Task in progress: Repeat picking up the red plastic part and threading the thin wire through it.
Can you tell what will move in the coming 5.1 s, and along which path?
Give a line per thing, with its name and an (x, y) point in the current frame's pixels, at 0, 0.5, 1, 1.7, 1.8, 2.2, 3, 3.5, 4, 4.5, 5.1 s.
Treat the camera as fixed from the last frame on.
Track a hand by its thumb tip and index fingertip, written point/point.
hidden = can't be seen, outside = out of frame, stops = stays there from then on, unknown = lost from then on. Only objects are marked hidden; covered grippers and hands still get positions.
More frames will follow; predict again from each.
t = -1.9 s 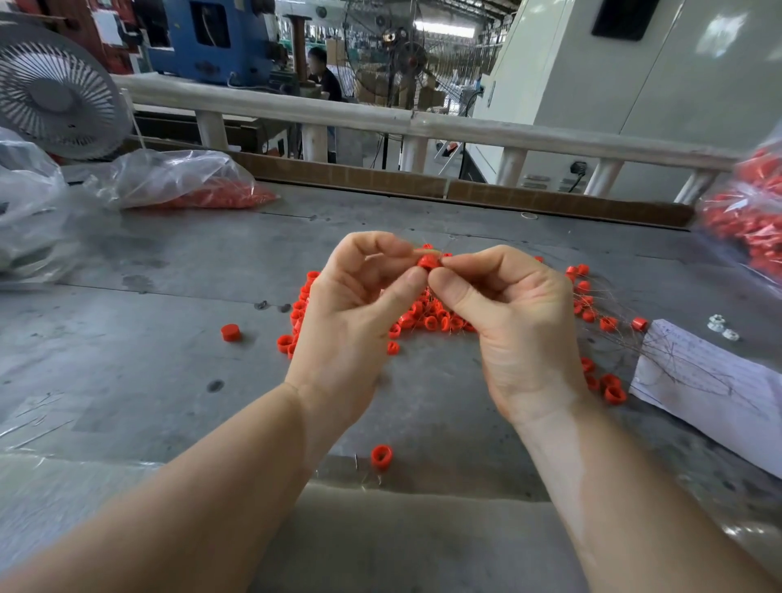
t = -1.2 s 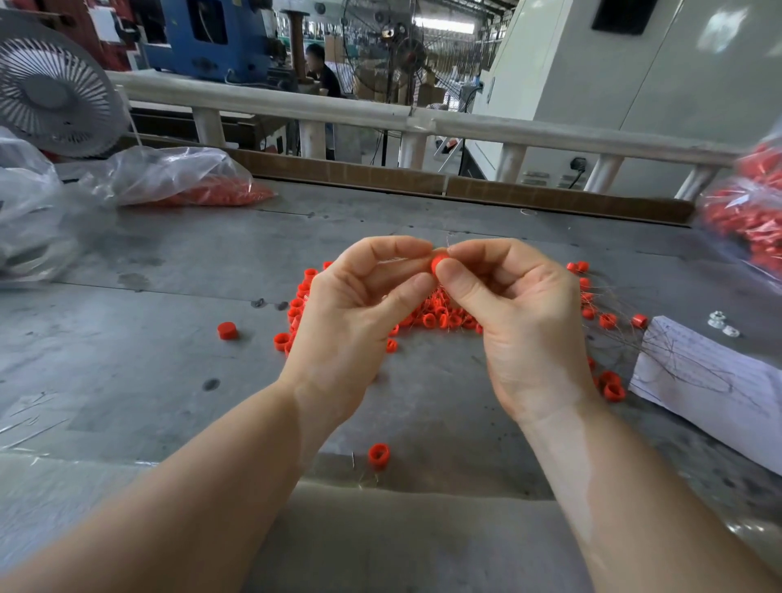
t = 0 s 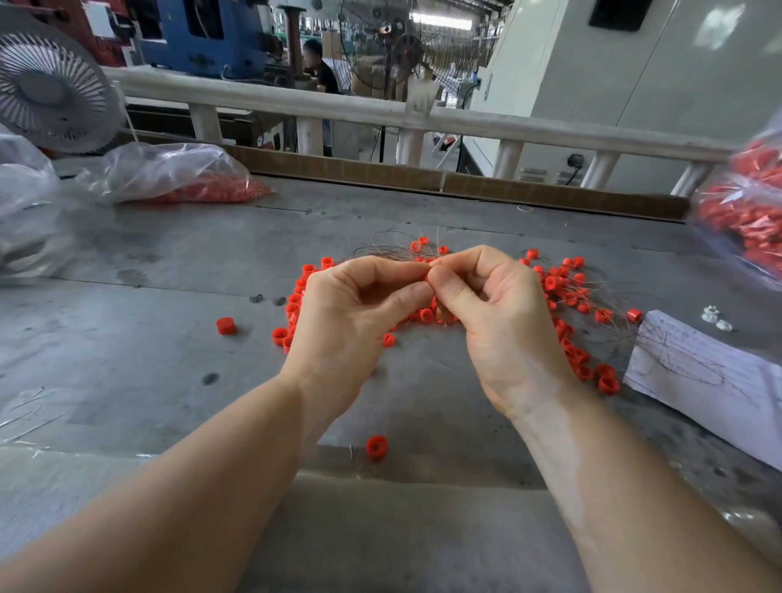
red plastic cap: (431, 265) (429, 271) (410, 265) hidden hidden hidden (420, 268) (428, 261) (429, 265) (430, 270) (431, 262)
thin wire: (437, 242) (438, 255) (423, 274) (432, 271) (421, 278) hidden hidden (432, 276) (436, 265) (439, 267) hidden
left hand: (435, 290)/(433, 272) (450, 292)/(439, 262) (416, 271)/(418, 266) (425, 293)/(427, 279) (426, 293)/(431, 283) (429, 289)/(437, 283) (422, 272)/(432, 270) (426, 275)/(430, 269) (434, 272)/(438, 249) (428, 274)/(435, 257) (429, 277)/(434, 250)
right hand: (427, 267)/(427, 273) (439, 268)/(433, 270) (418, 273)/(429, 299) (449, 259)/(442, 254) (427, 269)/(414, 262) (412, 282)/(405, 265) (413, 279)/(412, 251) (435, 258)/(420, 261) (431, 258)/(419, 281) (436, 264)/(419, 279) (442, 261)/(435, 261)

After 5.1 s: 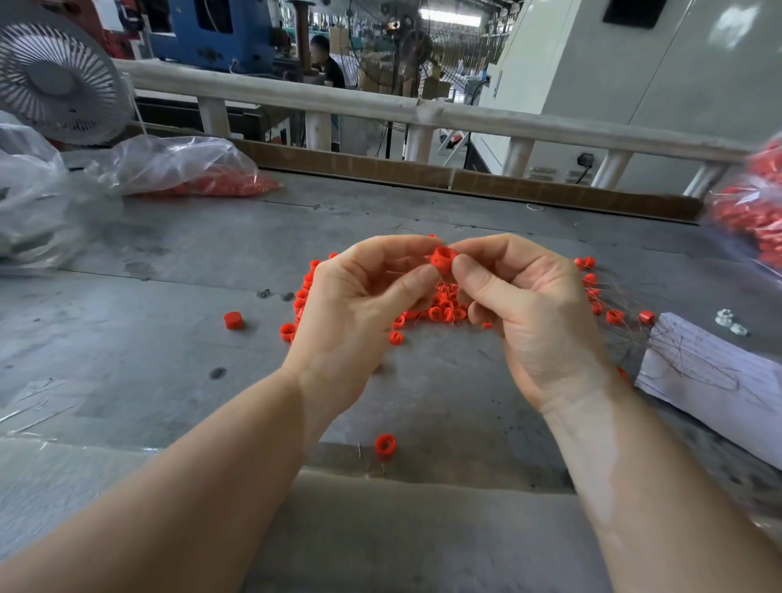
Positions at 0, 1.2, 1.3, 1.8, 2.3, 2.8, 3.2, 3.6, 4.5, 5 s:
red plastic cap: (442, 258) (439, 266) (439, 266) (436, 271) (440, 269) (441, 270) (438, 270) (430, 266) (419, 263) (411, 301)
thin wire: hidden (429, 261) (429, 261) (426, 265) (431, 263) (431, 263) (447, 264) (442, 273) (464, 349) (452, 323)
left hand: (440, 274)/(445, 246) (425, 271)/(439, 271) (433, 274)/(440, 272) (422, 275)/(439, 277) (435, 274)/(447, 282) (429, 277)/(451, 282) (448, 290)/(449, 252) (439, 280)/(442, 257) (432, 273)/(444, 256) (419, 309)/(425, 293)
right hand: (454, 257)/(446, 258) (434, 268)/(435, 250) (433, 269)/(433, 253) (432, 274)/(430, 258) (438, 274)/(435, 256) (440, 274)/(435, 259) (448, 274)/(439, 263) (435, 271)/(435, 293) (434, 275)/(436, 302) (431, 324)/(424, 332)

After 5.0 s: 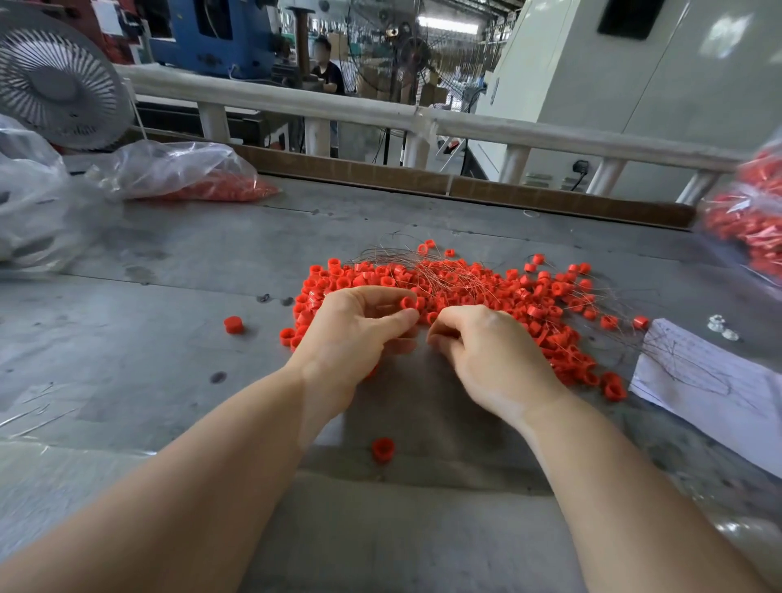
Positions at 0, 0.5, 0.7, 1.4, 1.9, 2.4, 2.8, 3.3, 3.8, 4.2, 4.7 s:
red plastic cap: (409, 304) (406, 303) (405, 298) (421, 282) (423, 283) (424, 282) (426, 281) (425, 282) (424, 285) (430, 286) (431, 287)
thin wire: (450, 327) (441, 307) (441, 296) (440, 281) (440, 280) (436, 283) (437, 286) (437, 290) (437, 290) (472, 347) (470, 353)
left hand: (417, 313)/(422, 297) (411, 312)/(422, 291) (409, 308)/(419, 285) (421, 295)/(431, 269) (423, 294)/(430, 273) (422, 299)/(427, 273) (424, 298)/(431, 268) (414, 294)/(427, 272) (417, 294)/(431, 280) (419, 293)/(441, 281) (423, 305)/(442, 284)
right hand: (429, 328)/(422, 335) (445, 299)/(437, 309) (448, 293)/(439, 300) (446, 281)/(444, 288) (446, 279)/(443, 289) (437, 282)/(434, 290) (436, 286)/(434, 293) (435, 289)/(434, 298) (434, 291)/(433, 300) (437, 290)/(438, 302) (435, 292)/(441, 299)

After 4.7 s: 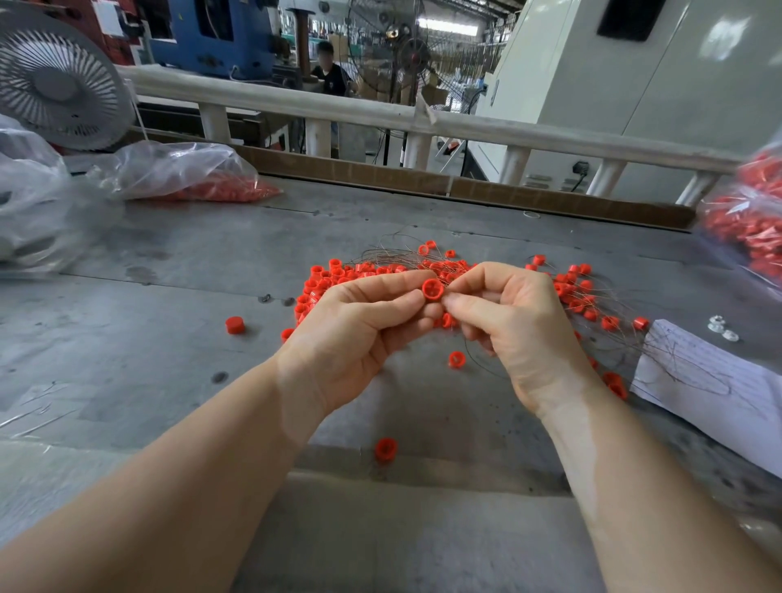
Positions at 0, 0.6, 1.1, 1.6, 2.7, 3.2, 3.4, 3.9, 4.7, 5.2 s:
thin wire: (472, 355) (470, 335) (446, 287) (446, 284) (446, 287) (446, 285) (445, 285) (450, 294) stops
left hand: (424, 306)/(443, 285) (429, 298)/(449, 287) (431, 295)/(452, 287) (431, 295)/(454, 281) (429, 309)/(451, 284) (430, 304)/(449, 286) (428, 303)/(449, 287) (429, 305)/(452, 289) (429, 306)/(460, 290) (429, 307)/(453, 291)
right hand: (437, 293)/(443, 301) (441, 290)/(448, 294) (441, 286)/(450, 294) (442, 284)/(441, 288) (441, 288)/(446, 294) (444, 290)/(441, 295) (440, 290)/(442, 291) (442, 298)/(450, 302) (448, 307)/(456, 313) (445, 302)/(453, 313)

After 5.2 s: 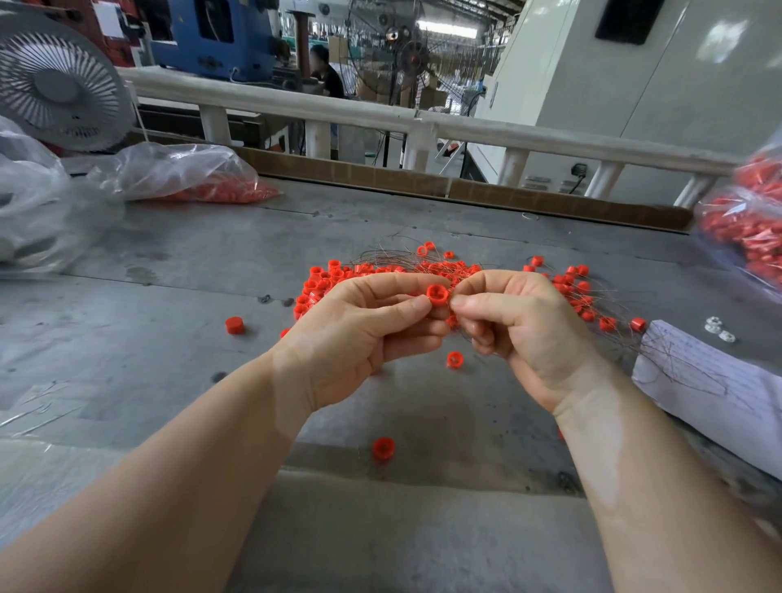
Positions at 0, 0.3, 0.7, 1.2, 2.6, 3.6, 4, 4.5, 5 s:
red plastic cap: (437, 295) (437, 295) (436, 294) (433, 295) (433, 300) (430, 302) (430, 300) (429, 297) (420, 286)
thin wire: (451, 300) (451, 298) (450, 297) (448, 295) (446, 295) (445, 299) (445, 298) (442, 296) (435, 288)
left hand: (428, 307)/(452, 291) (430, 309)/(455, 294) (427, 312)/(452, 293) (428, 312)/(448, 292) (426, 309)/(446, 296) (423, 320)/(446, 301) (422, 318)/(444, 299) (420, 308)/(438, 295) (417, 289)/(433, 287)
right hand: (443, 302)/(452, 313) (446, 301)/(452, 308) (444, 299)/(452, 307) (441, 298)/(447, 310) (439, 300)/(444, 308) (437, 303)/(441, 310) (436, 302)/(441, 310) (435, 299)/(439, 307) (436, 292)/(435, 287)

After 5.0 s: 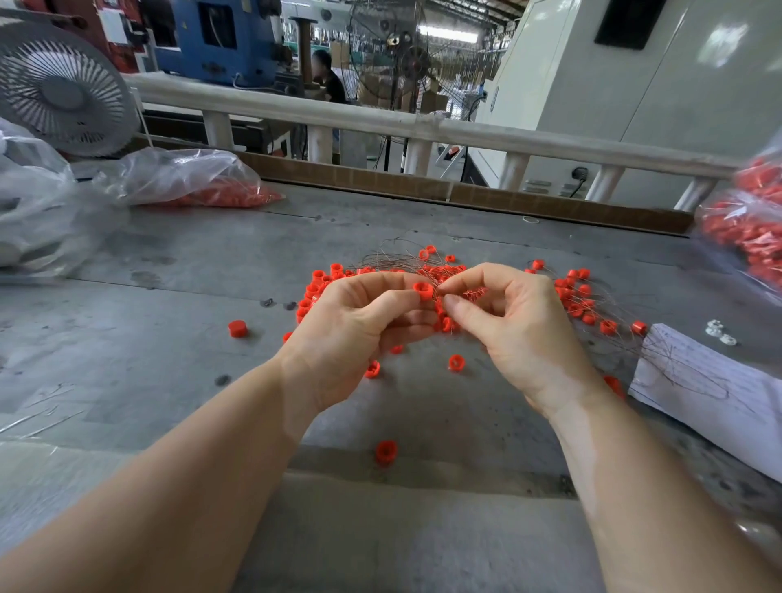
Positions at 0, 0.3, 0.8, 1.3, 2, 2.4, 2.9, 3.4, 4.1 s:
thin wire: (437, 293) (445, 304) (442, 301) (446, 296) (446, 287) (444, 286) (459, 337) (461, 347) (444, 367)
left hand: (419, 294)/(435, 292) (413, 290)/(426, 288) (416, 290)/(429, 289) (424, 293)/(440, 286) (422, 287)/(439, 281) (425, 282)/(445, 277) (420, 284)/(438, 276) (421, 284)/(441, 277) (428, 285)/(445, 275)
right hand: (438, 297)/(438, 292) (460, 316)/(454, 317) (441, 310)/(437, 303) (443, 296)/(447, 290) (447, 285)/(452, 283) (444, 287)/(441, 284) (441, 291)/(438, 287) (438, 291)/(439, 290) (429, 296)/(423, 288)

